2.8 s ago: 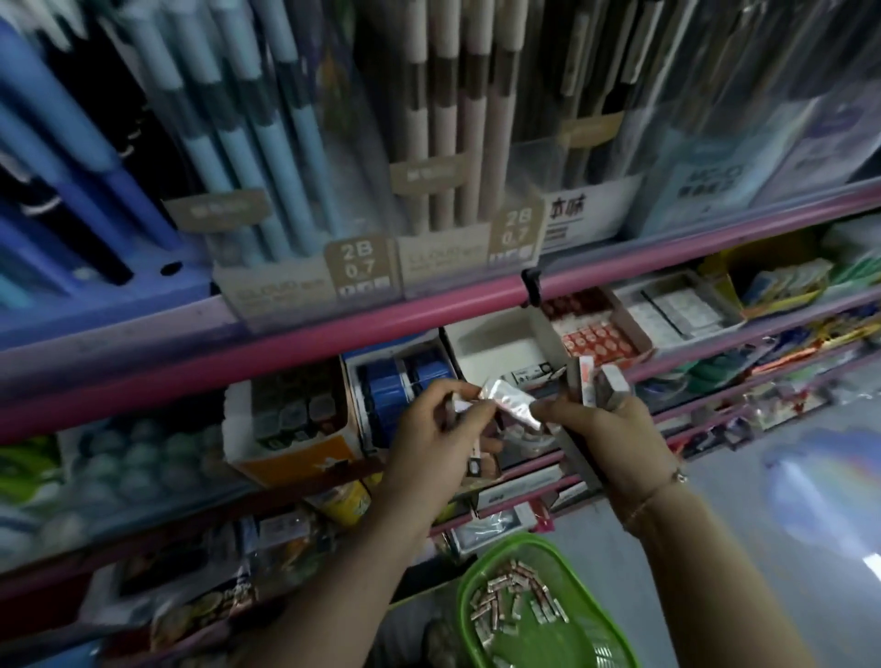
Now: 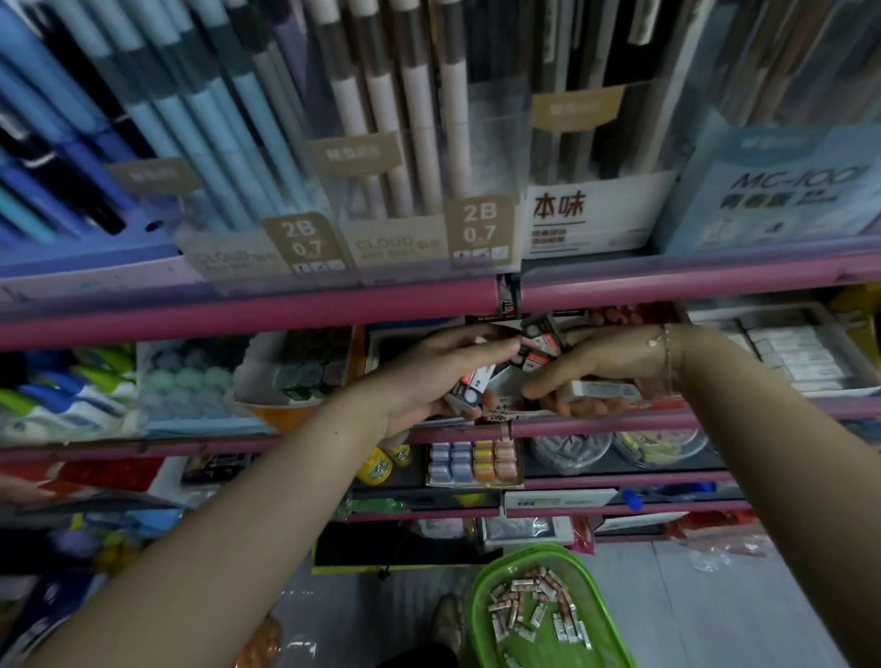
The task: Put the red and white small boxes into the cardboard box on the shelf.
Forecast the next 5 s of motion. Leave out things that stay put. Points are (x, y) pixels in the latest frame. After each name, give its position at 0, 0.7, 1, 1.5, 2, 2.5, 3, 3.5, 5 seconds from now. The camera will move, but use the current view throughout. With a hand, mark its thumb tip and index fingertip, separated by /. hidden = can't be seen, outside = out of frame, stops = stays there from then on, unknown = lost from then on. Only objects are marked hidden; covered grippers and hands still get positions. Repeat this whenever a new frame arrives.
bunch of small red and white boxes: (472, 384) (471, 394) (472, 409) (440, 378) (449, 400) (479, 401) (457, 408) (429, 375) (506, 384)
bunch of small red and white boxes: (592, 386) (569, 394) (566, 385) (538, 359) (561, 371) (592, 386) (544, 405) (516, 353) (566, 333)
small red and white box: (537, 344) (530, 345) (509, 349) (510, 354) (500, 378) (504, 380) (509, 383) stops
left hand: (522, 350)/(527, 343) (508, 350)/(514, 322) (507, 366)/(506, 374) (462, 334)/(459, 334) (465, 348)/(464, 366) (507, 346)/(514, 354) (494, 358)/(506, 370) (439, 315)/(448, 326) (539, 374)/(531, 361)
right hand: (522, 402)/(561, 415) (514, 371)/(512, 384) (527, 342)/(525, 367) (520, 335)/(521, 334) (495, 361)/(517, 359) (534, 346)/(528, 377) (492, 377)/(508, 377) (519, 349)/(514, 339) (555, 345)/(563, 325)

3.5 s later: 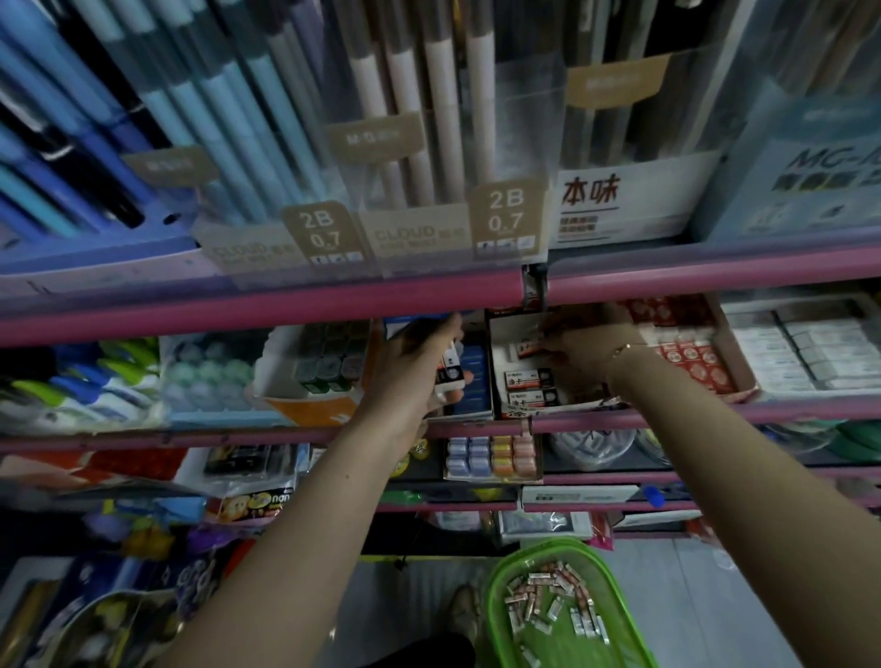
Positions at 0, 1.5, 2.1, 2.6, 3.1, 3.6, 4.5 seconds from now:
bunch of small red and white boxes: (449, 369) (527, 380) (514, 375) hidden hidden hidden (519, 386)
bunch of small red and white boxes: (537, 347) (590, 326) hidden hidden (578, 380) stops
left hand: (458, 307)/(469, 320) (563, 369)/(554, 355) (549, 356)/(539, 364) (530, 320)/(542, 327) (526, 346)/(541, 346) (530, 372)/(521, 360) (533, 339)/(537, 308)
right hand: (541, 343)/(535, 332) (578, 339)/(587, 318) (588, 374)/(574, 355) (517, 378)/(520, 336) (611, 315)/(609, 304) (580, 332)/(570, 322) (526, 396)/(523, 348)

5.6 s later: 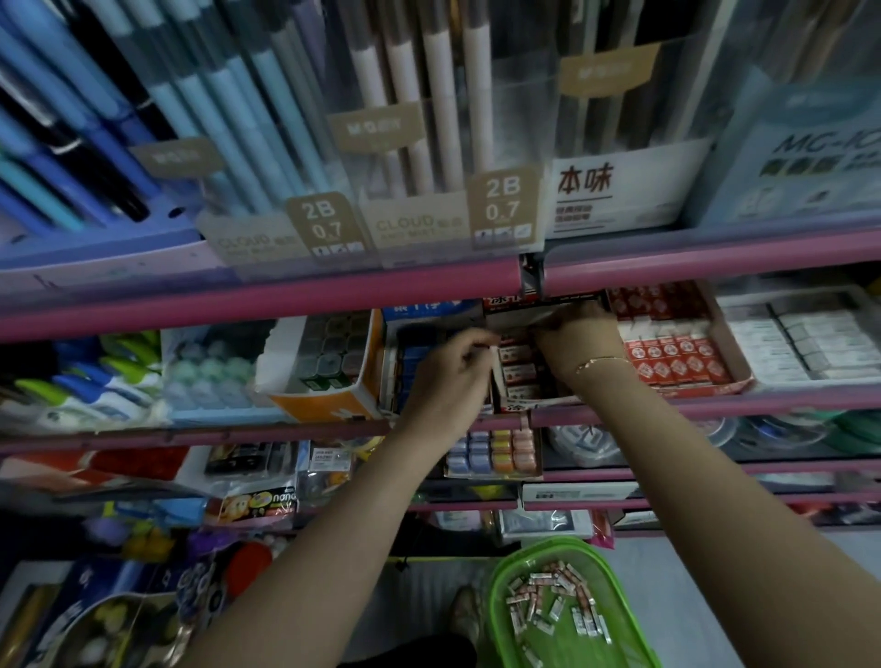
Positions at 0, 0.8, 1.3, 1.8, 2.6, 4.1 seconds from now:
left hand: (487, 347)/(508, 340) (573, 356)/(551, 332) (536, 356)/(552, 342) (521, 361)/(545, 341) (651, 572)/(660, 577) (546, 586)/(551, 563)
right hand: (544, 322)/(545, 324) (564, 382)/(548, 344) unknown

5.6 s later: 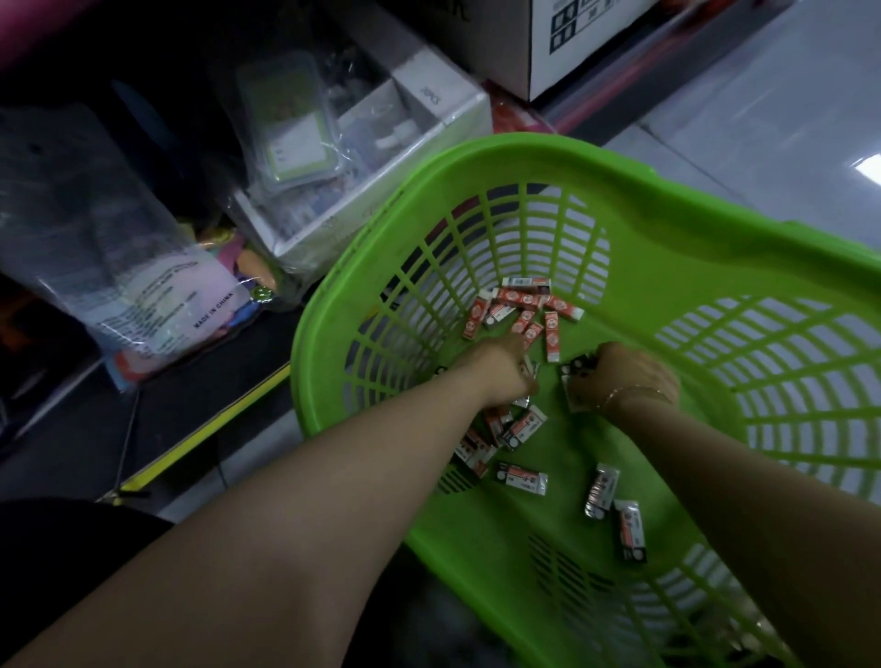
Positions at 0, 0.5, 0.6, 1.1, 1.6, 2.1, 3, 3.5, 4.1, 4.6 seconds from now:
handful of small red and white boxes: (524, 379) (512, 346) (510, 340) (497, 307) (504, 343) (512, 379) (477, 254) hidden hidden hidden
handful of small red and white boxes: (577, 376) (570, 374) (568, 374) (589, 335) (586, 324) (594, 333) (656, 196) hidden hidden hidden
left hand: (531, 384)/(520, 357) (517, 383)/(508, 360) (525, 384)/(516, 363) (522, 315)/(506, 307) (520, 286)/(526, 261) (548, 357)/(555, 347) (497, 199)/(473, 191) unknown
right hand: (574, 374)/(596, 375) (558, 384)/(576, 381) (563, 384)/(580, 379) (560, 352)/(556, 344) (556, 326)/(568, 336) (554, 338)/(565, 336) (586, 231)/(632, 223) unknown

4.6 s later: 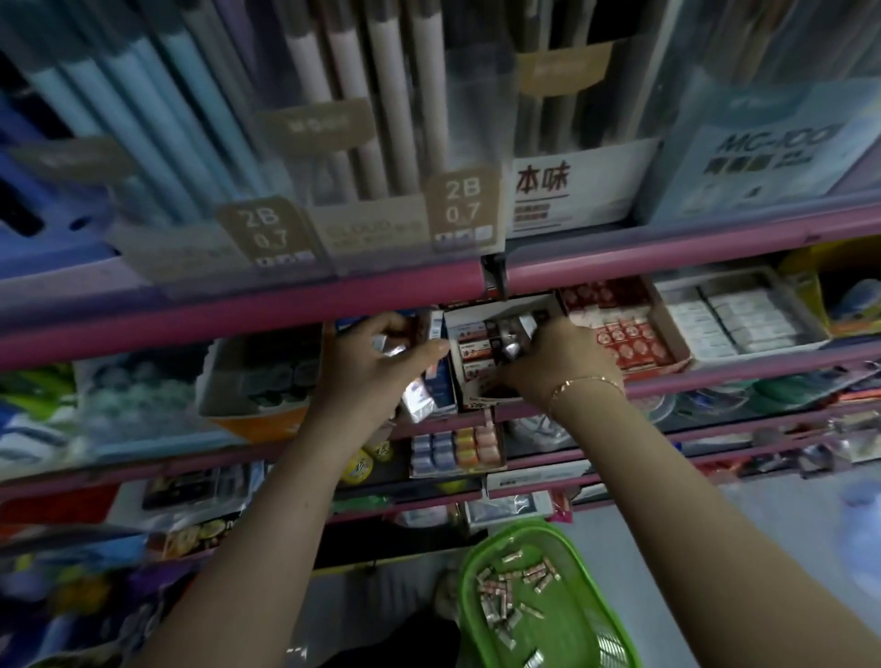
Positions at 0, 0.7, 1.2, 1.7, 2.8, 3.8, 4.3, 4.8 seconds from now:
handful of small red and white boxes: (414, 386) (485, 375) (452, 377) (451, 375) (429, 392) (459, 376) (446, 401) (450, 395)
handful of small red and white boxes: (520, 335) (585, 328) (583, 332) (537, 332) (503, 339) (532, 339) (531, 347) (525, 328)
left hand: (444, 337)/(427, 345) (485, 359)/(492, 343) (481, 369)/(482, 342) (499, 357)/(486, 328) (459, 358)/(471, 343) (517, 347)/(503, 342) (481, 364)/(474, 351) (494, 354)/(483, 334)
right hand: (495, 369)/(525, 358) (551, 327)/(569, 318) (560, 344)/(571, 328) (540, 354)/(543, 337) (480, 355)/(493, 329) (538, 321)/(541, 319) (542, 319)/(529, 303) (519, 329)/(518, 314)

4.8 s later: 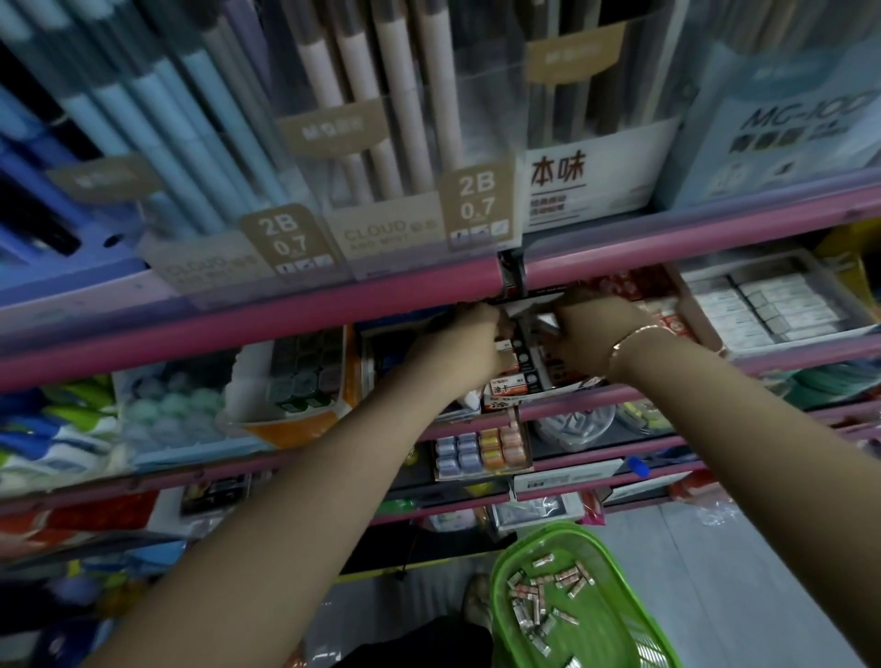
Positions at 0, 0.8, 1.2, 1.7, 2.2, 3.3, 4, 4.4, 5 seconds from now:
handful of small red and white boxes: (472, 395) (454, 375) (450, 383) (457, 409) (458, 391) (473, 394) (480, 356) (474, 395) (452, 334)
handful of small red and white boxes: (546, 325) (554, 349) (559, 362) stops
left hand: (515, 352)/(503, 333) (494, 323)/(490, 329) (488, 347)/(485, 334) (486, 368)/(488, 365) (494, 344)/(489, 323) (493, 347)/(493, 345) (488, 288)/(479, 299) (536, 345)/(527, 360) (481, 338)/(476, 333)
right hand: (540, 327)/(538, 312) (511, 376)/(520, 367) (524, 320)/(534, 305) (518, 324)/(522, 322) (546, 297)/(528, 309) (562, 332)/(540, 318) (478, 373)/(495, 352) (527, 357)/(514, 319) (521, 308)/(528, 302)

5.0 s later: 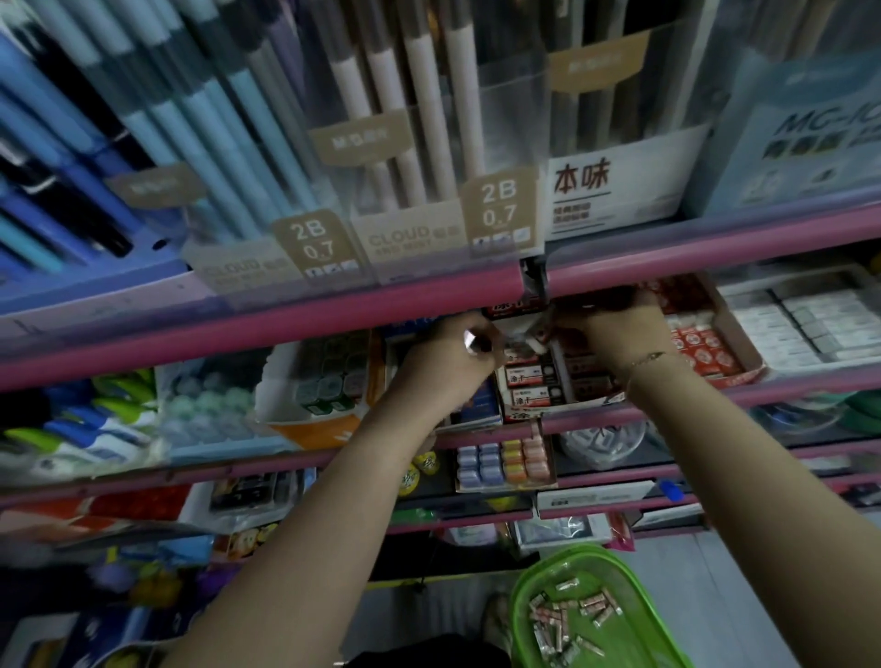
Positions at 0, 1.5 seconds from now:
handful of small red and white boxes: (476, 343) (505, 360)
left hand: (505, 348)/(500, 342) (547, 350)/(548, 356)
right hand: (547, 318)/(554, 312) (551, 355)/(549, 317)

